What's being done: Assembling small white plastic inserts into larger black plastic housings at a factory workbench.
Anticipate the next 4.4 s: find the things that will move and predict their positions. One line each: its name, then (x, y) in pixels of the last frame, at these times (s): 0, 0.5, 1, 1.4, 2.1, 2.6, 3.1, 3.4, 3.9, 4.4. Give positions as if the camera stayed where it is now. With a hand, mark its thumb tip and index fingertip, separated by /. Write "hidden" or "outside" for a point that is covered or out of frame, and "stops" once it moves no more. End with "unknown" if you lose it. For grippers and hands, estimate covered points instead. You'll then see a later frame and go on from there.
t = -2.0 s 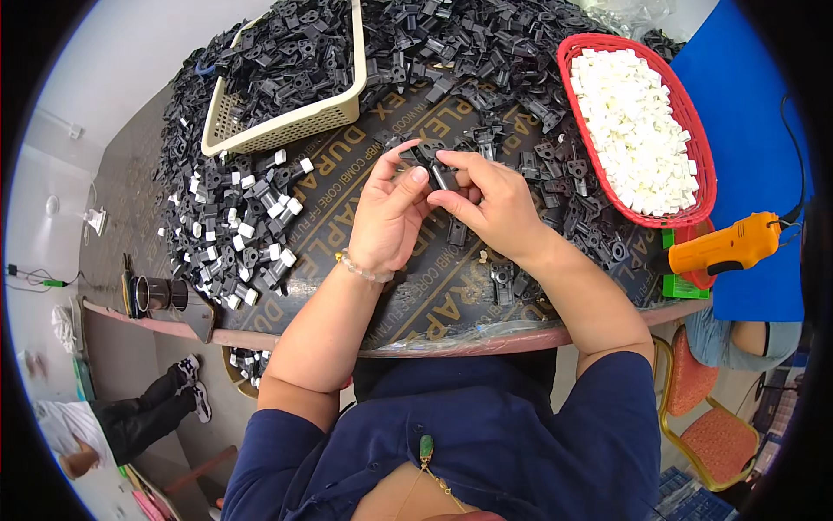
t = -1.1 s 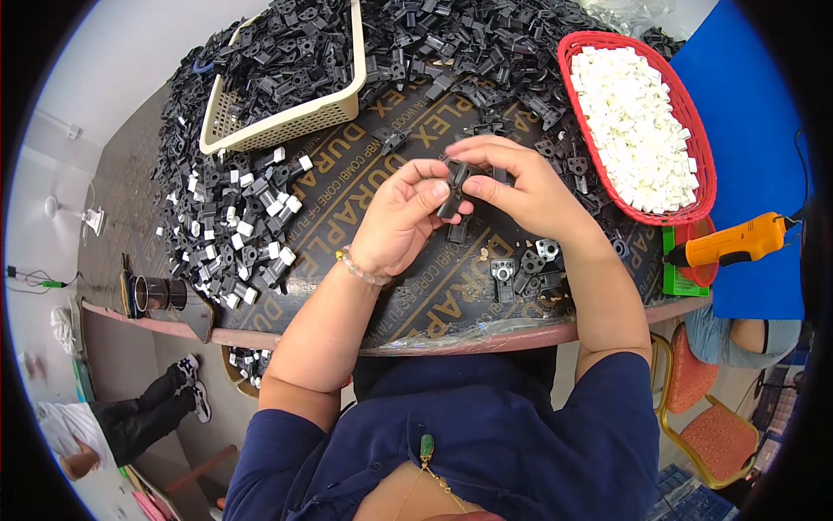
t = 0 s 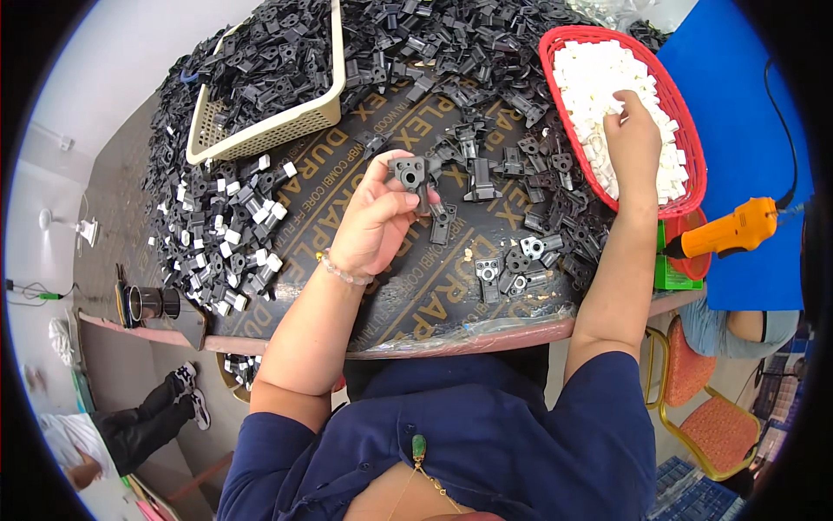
black plastic housing: (411, 177) (390, 168) (391, 170) (368, 164) hidden hidden hidden hidden hidden hidden
small white plastic insert: hidden (436, 165) (430, 175) (376, 201) hidden hidden hidden hidden hidden hidden
black plastic housing half: hidden hidden hidden hidden (378, 146) (393, 162) (400, 162) (400, 161) (425, 181) (426, 182)
black plastic housing half: hidden hidden hidden hidden hidden hidden (457, 162) (433, 188) (452, 166) (432, 176)
left hand: (413, 197)/(411, 150) (402, 176)/(380, 149) (408, 178)/(380, 160) (358, 153)/(401, 147) (352, 161)/(343, 145) (414, 175)/(398, 142) (400, 169)/(392, 143) (400, 171)/(399, 142) (413, 177)/(427, 159) (412, 181)/(422, 166)
right hand: (611, 119)/(612, 111) (435, 175)/(429, 154) (430, 184)/(426, 155) (364, 225)/(350, 145) (394, 142)/(380, 129) (466, 202)/(473, 186) (480, 162)/(469, 140) (455, 201)/(424, 156) (449, 187)/(450, 148) (445, 188)/(448, 154)

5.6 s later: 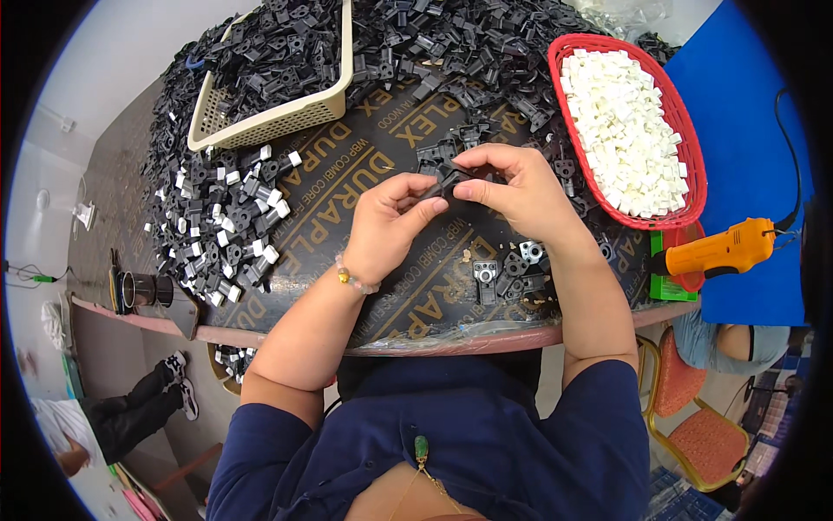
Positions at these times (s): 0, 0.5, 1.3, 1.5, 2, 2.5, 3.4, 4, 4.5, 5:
black plastic housing half: (441, 185) (451, 185) (417, 165) (409, 161) (399, 164) (402, 166) (185, 206) hidden hidden hidden
black plastic housing half: (445, 181) (453, 181) (417, 164) (409, 160) (399, 163) (402, 166) (185, 206) hidden hidden hidden
small white plastic insert: hidden hidden hidden hidden (459, 169) (439, 179) (188, 235) hidden hidden hidden
black plastic housing half: hidden hidden hidden hidden hidden hidden hidden (443, 186) (429, 180) (405, 177)
left hand: (440, 205)/(438, 184) (435, 203)/(431, 182) (420, 185)/(413, 171) (419, 184)/(412, 149) (401, 170)/(389, 140) (413, 177)/(390, 138) (366, 151)/(395, 154) (432, 193)/(433, 157) (423, 200)/(425, 164) (382, 151)/(407, 152)
right hand: (459, 190)/(456, 169) (450, 201)/(455, 174) (619, 148)/(621, 136) (618, 146)/(620, 142) (464, 175)/(454, 155) (441, 182)/(438, 168) (195, 259)/(193, 183) (477, 156)/(455, 135) (520, 184)/(517, 155) (528, 192)/(525, 166)

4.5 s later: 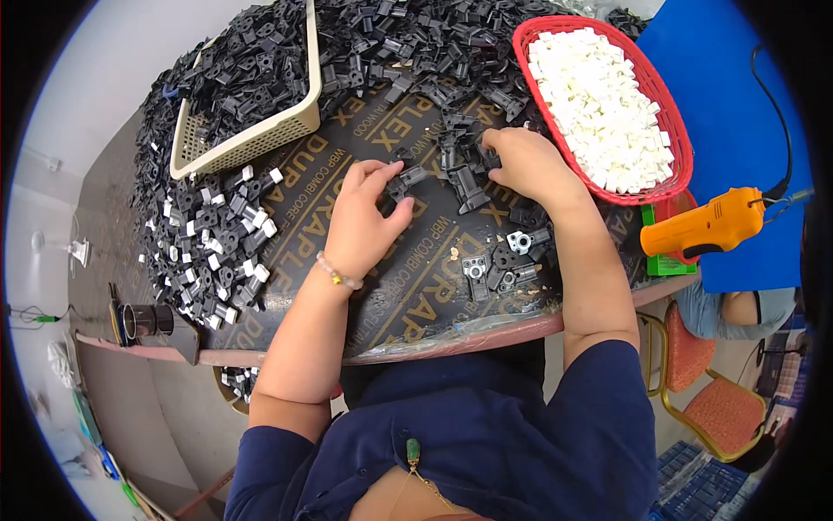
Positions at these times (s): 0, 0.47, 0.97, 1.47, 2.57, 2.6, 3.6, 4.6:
black plastic housing half: (405, 182) (379, 183) (403, 176) (401, 183) (411, 176) (402, 170) (370, 169) (216, 242)
black plastic housing half: hidden (498, 171) (439, 152) (411, 181) (411, 175) (401, 168) (370, 170) (216, 242)
small white plastic insert: hidden hidden hidden hidden hidden hidden (409, 181) (221, 264)
left hand: (402, 203)/(400, 167) (353, 159)/(380, 157) (372, 166)/(391, 156) (393, 174)/(401, 148) (398, 195)/(398, 184) (397, 193)/(397, 183) (387, 180)/(361, 143) (345, 163)/(372, 157)
right hand: (498, 175)/(493, 146) (508, 182)/(502, 156) (460, 160)/(440, 133) (414, 197)/(416, 163) (439, 168)/(445, 149) (469, 145)/(474, 126) (410, 185)/(408, 168) (203, 204)/(181, 137)

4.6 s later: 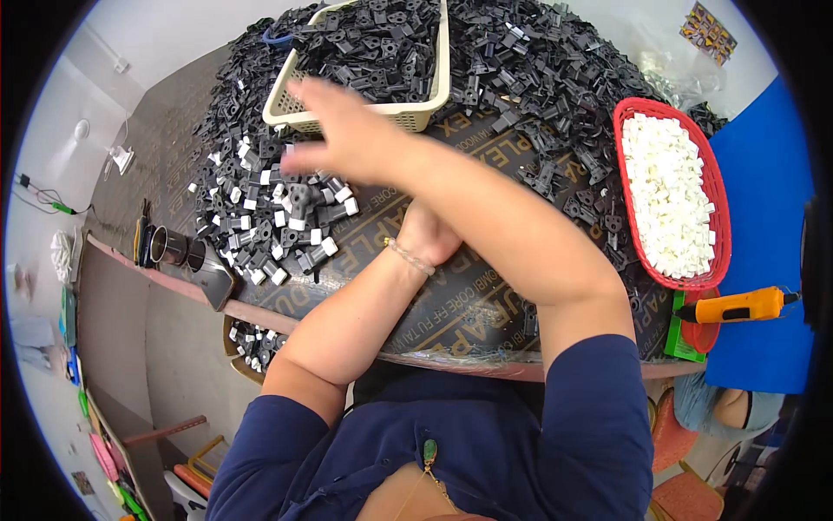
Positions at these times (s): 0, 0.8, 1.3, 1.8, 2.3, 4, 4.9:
black plastic housing half: hidden (468, 104) (496, 183) (491, 211) (495, 208) (490, 197) (471, 193)
black plastic housing half: hidden hidden hidden (529, 195) (500, 205) (490, 196) (471, 193)
left hand: (446, 173)/(471, 175) (454, 176)/(459, 165) (500, 217)/(482, 161) (497, 223)/(502, 192) (491, 215)/(496, 188) (490, 216)/(493, 207) (495, 211)/(477, 169)
right hand: (300, 158)/(299, 84) (479, 108)/(474, 102) (511, 188)/(512, 177) (544, 205)/(549, 190) (515, 226)/(514, 176) (657, 208)/(662, 204) (509, 216)/(505, 202)

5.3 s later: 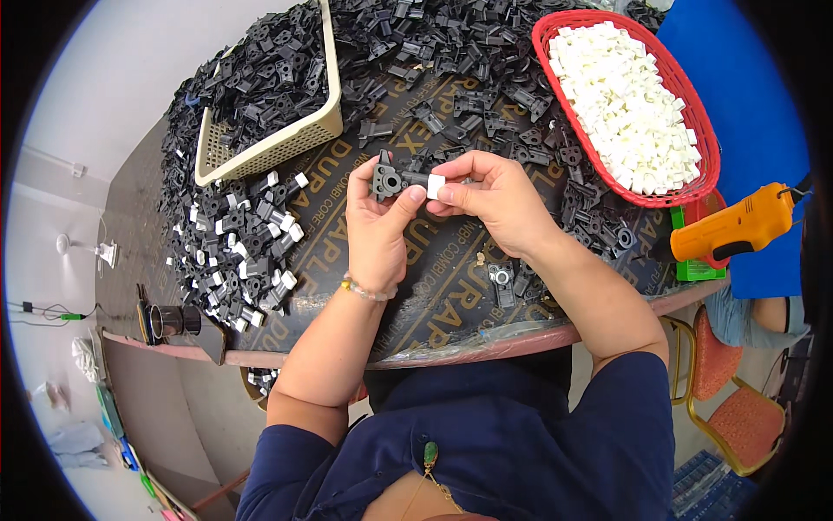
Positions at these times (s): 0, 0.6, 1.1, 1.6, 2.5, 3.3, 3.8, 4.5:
black plastic housing half: (394, 181) (397, 179) (262, 244) hidden hidden hidden hidden hidden
black plastic housing half: (394, 181) (397, 179) (262, 244) hidden hidden hidden hidden hidden
small white plastic insert: (436, 186) (409, 215) (251, 264) hidden hidden hidden hidden hidden
black plastic housing half: hidden hidden hidden (402, 162) (396, 172) (413, 177) (417, 178) (436, 182)
black plastic housing half: hidden hidden hidden hidden hidden (425, 159) (424, 176) (437, 179)
left hand: (418, 189)/(390, 158) (369, 166)/(410, 163) (360, 173)/(379, 166) (414, 178)/(406, 145) (383, 172)/(390, 157) (402, 179)/(407, 152) (405, 179)/(413, 161) (438, 205)/(436, 191)
right hand: (441, 190)/(434, 177) (399, 237)/(379, 161) (328, 157)/(339, 158) (423, 152)/(412, 125) (496, 177)/(491, 140) (445, 186)/(441, 171) (442, 206)/(423, 157) (445, 177)/(448, 172)

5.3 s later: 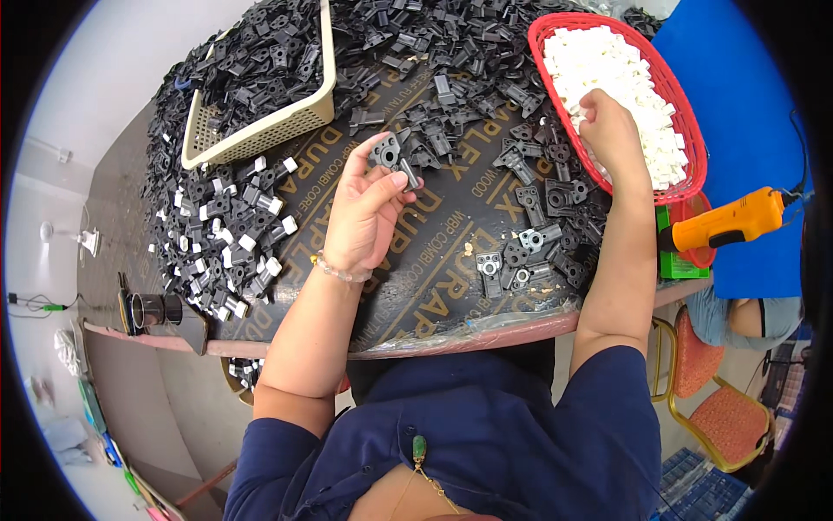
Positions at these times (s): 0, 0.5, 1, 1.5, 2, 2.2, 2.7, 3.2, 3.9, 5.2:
black plastic housing half: (393, 158) (381, 160) (387, 166) (305, 204) hidden hidden hidden hidden hidden hidden
black plastic housing half: (393, 158) (381, 160) (387, 166) (305, 204) hidden hidden hidden hidden hidden hidden
small white plastic insert: hidden (436, 152) (427, 169) (322, 239) hidden hidden hidden hidden hidden hidden
black plastic housing half: hidden hidden hidden hidden (407, 178) (407, 178) (407, 178) (435, 190) (411, 176) (412, 167)
black plastic housing half: hidden hidden hidden hidden hidden hidden hidden (515, 157) (447, 168) (416, 161)
left hand: (406, 177)/(387, 140) (398, 170)/(375, 133) (409, 178)/(383, 135) (318, 167)/(332, 139) (361, 155)/(359, 137) (382, 160)/(383, 141) (437, 199)/(436, 151) (429, 201)/(426, 170) (405, 180)/(399, 146) (417, 180)/(407, 154)
right hand: (589, 119)/(587, 106) (434, 156)/(438, 139) (428, 181)/(421, 158) (333, 254)/(293, 175) (399, 138)/(388, 123) (457, 154)/(431, 120) (525, 150)/(519, 128) (519, 175)/(517, 141) (451, 179)/(443, 155) (429, 168)/(423, 151)

